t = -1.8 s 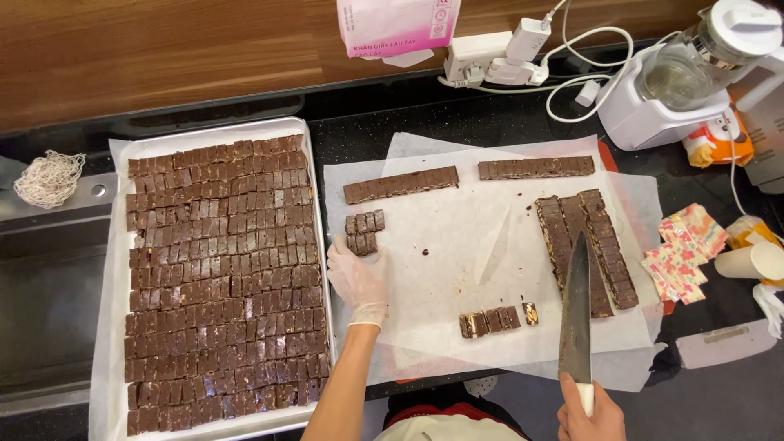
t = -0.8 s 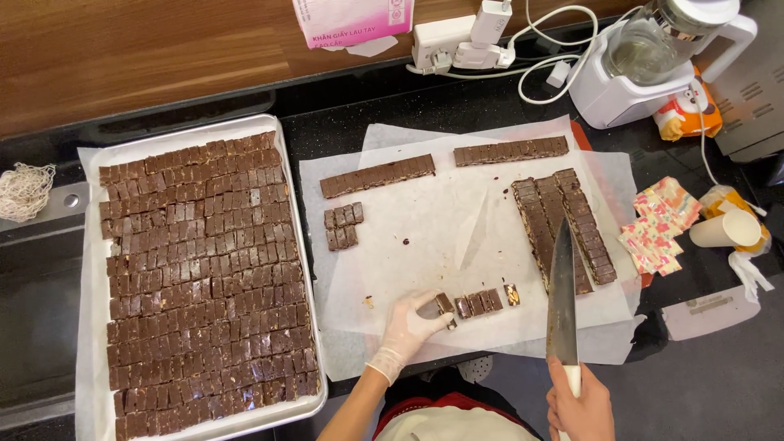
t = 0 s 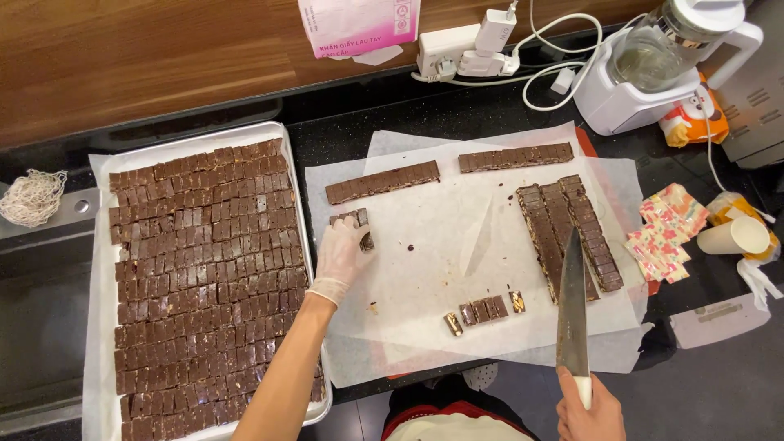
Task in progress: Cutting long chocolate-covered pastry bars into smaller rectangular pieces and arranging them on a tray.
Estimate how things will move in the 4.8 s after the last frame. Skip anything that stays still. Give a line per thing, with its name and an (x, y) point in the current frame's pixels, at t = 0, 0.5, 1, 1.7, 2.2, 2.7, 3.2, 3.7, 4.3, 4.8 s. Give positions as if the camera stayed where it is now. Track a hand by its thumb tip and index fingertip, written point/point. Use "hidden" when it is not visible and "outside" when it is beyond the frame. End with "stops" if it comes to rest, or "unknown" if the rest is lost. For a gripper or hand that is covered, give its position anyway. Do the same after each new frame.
small chocolate pastry piece: (468, 315) (468, 315) (468, 315) (468, 315) (433, 298) (401, 281) (370, 266) stops
small chocolate pastry piece: (480, 311) (480, 311) (480, 311) (480, 311) (481, 312) (379, 261) stops
left hand: (372, 251)/(365, 232) (442, 302)/(420, 278) (455, 330)/(456, 306) (463, 329)/(464, 304) (492, 324)/(482, 298) (392, 273)/(380, 249) (387, 284)/(372, 255) (352, 290)/(378, 252) (369, 282)/(358, 262) (365, 275)/(357, 257)
right hand: (560, 369)/(558, 383) (561, 367)/(558, 380) (554, 362)/(567, 395) (557, 366)/(573, 396) (560, 366)/(571, 394) (568, 369)/(572, 387) (565, 368)/(567, 385) (557, 366)/(561, 382) (560, 369)/(563, 390) (555, 369)/(568, 400)

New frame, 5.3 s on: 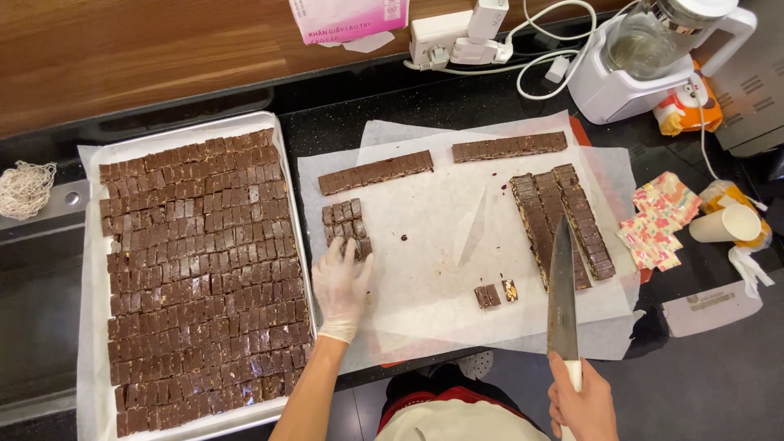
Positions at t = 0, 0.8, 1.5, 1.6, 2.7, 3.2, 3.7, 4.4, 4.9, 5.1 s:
white-handled chef's knife: (562, 305) (569, 306) (572, 303) (578, 304) (575, 299) (561, 297) (562, 300) (546, 300) (550, 302) (538, 300)
small chocolate pastry piece: (481, 296) (481, 296) hidden hidden hidden (334, 262) stops
small chocolate pastry piece: (492, 294) (492, 294) hidden hidden (489, 294) (340, 260) (339, 259) hidden hidden hidden
small chocolate pastry piece: (510, 290) (510, 290) (514, 293) (509, 293) (496, 290) hidden hidden hidden (369, 270) (372, 265)
left hand: (370, 253)/(347, 237) (374, 239)/(324, 237) (516, 294)/(515, 291) (512, 296)/(514, 289) (498, 301)/(489, 279) (343, 272)/(333, 247) (343, 271)/(330, 245) (387, 284)/(376, 264) (378, 286)/(376, 266) (368, 284)/(377, 261)
right hand: (549, 354)/(564, 383) (556, 358)/(562, 379) (558, 353)/(571, 380) (562, 353)/(578, 383) (562, 348)/(567, 369) (552, 344)/(559, 371) (549, 349)/(556, 373) (536, 348)/(547, 374) (538, 350)/(551, 378) (530, 351)/(543, 378)

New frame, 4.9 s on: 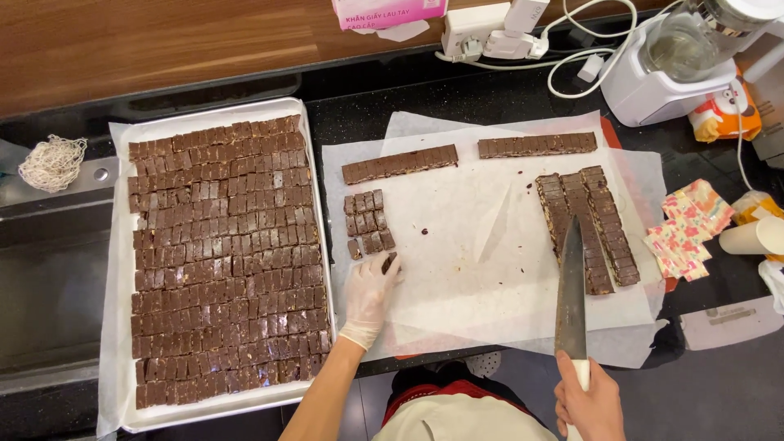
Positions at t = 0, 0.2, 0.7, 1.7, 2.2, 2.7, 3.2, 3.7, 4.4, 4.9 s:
white-handled chef's knife: (571, 305) (559, 302) (563, 305) (557, 299) (556, 298) (555, 298) (551, 295) (558, 289) (616, 284) (612, 272)
long chocolate-covered pastry bar: (556, 224) (556, 224) (556, 224) (556, 224) (556, 224) (556, 224) (556, 224) (556, 224) (577, 234) (563, 238)
left hand: (395, 278)/(394, 258) (384, 276)/(395, 253) (408, 273)/(399, 237) (365, 256)/(348, 235) (361, 254)/(348, 235) (361, 250)/(349, 241) (368, 257)/(353, 240) (373, 250)/(355, 242) (557, 191)/(553, 172) (527, 182)/(538, 183)
right hand: (556, 353)/(568, 382) (547, 353)/(560, 381) (550, 354)/(564, 383) (543, 347)/(553, 375) (542, 347)/(549, 372) (542, 347)/(552, 374) (537, 344)/(547, 371) (543, 338)/(553, 364) (599, 327)/(596, 341) (601, 337)/(601, 323)

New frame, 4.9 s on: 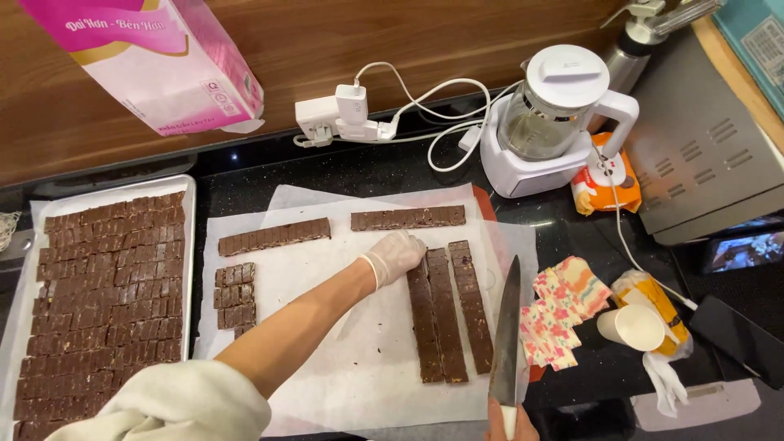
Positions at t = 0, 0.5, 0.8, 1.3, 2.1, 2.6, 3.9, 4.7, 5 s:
white-handled chef's knife: (506, 347) (514, 335) (497, 344) (429, 365) (406, 355) (411, 353) (404, 352) (397, 340) (399, 344)
long chocolate-covered pastry bar: (424, 316) (418, 325) (365, 360) (344, 375) (343, 371) stops
left hand: (399, 255)/(412, 255) (395, 259)/(379, 261) (305, 337)/(300, 340) (377, 390)/(369, 347) (403, 371)/(399, 348) (406, 375)/(400, 347) (405, 313)/(396, 319) (386, 288)/(385, 300) (432, 290)/(427, 264)
right hand: (486, 422)/(488, 405) (502, 386)/(500, 404) (487, 398)/(485, 417) (427, 421)/(427, 430) (404, 406)/(408, 421) (406, 408)/(417, 411) (408, 402)/(414, 418) (395, 395)/(406, 399) (398, 399)/(411, 400)

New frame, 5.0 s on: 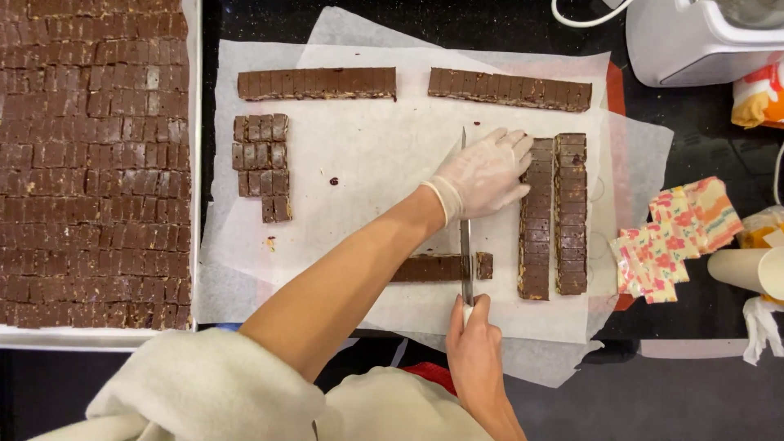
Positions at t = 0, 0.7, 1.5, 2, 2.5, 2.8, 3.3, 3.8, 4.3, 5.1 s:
white-handled chef's knife: (467, 247) (465, 247) (458, 243) (460, 243) (455, 243) (457, 242) (449, 240) (443, 243) (442, 241) (431, 242)
left hand: (528, 188)/(525, 155) (520, 189)/(546, 137) (523, 186)/(539, 128) (526, 187)/(540, 129) (512, 187)/(530, 133) (506, 186)/(525, 135) (516, 181)/(530, 125) (502, 185)/(517, 131) (493, 184)/(511, 134) (489, 181)/(503, 127)
right hand: (455, 307)/(469, 309) (454, 302)/(469, 298) (449, 303)/(459, 306) (450, 306)/(460, 307) (447, 310)/(457, 313) (452, 316)/(461, 301) (441, 306)/(448, 308) (436, 317)/(444, 307) (433, 302)/(447, 299) (423, 305)/(435, 304)

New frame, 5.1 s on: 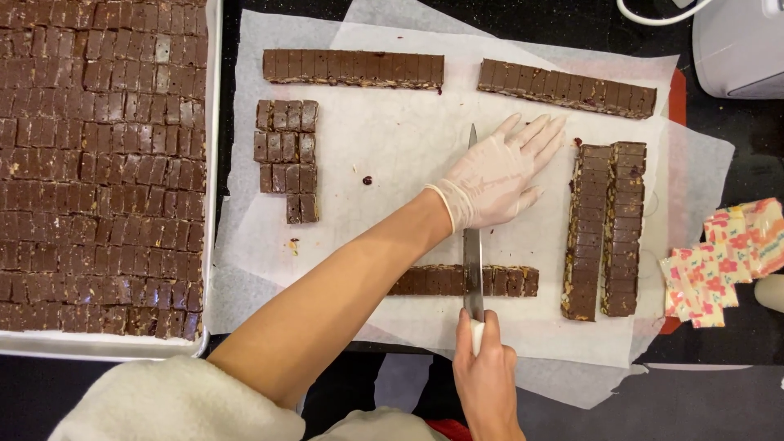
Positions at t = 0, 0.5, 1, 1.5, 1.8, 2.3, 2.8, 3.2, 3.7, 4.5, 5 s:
white-handled chef's knife: (473, 255) (464, 251) (466, 253) (459, 252) (456, 253) (456, 248) (449, 250) stops
left hand: (544, 193)/(566, 135) (520, 194)/(548, 141) (540, 189)/(563, 129) (527, 189)/(548, 133) (520, 193)/(545, 139) (520, 196)/(548, 148) (520, 184)/(545, 129) (512, 189)/(535, 135) (515, 190)/(536, 135) (497, 190)/(523, 145) (516, 188)/(540, 132)
right hand: (461, 323)/(471, 321) (447, 331)/(462, 322) (452, 322)/(465, 316) (444, 321)/(458, 317) (443, 332)/(448, 319) (440, 315)/(456, 307) (437, 317)/(448, 309) (431, 320)/(448, 309) (432, 320)/(448, 313) (424, 322)/(440, 316) (430, 319)/(443, 318)

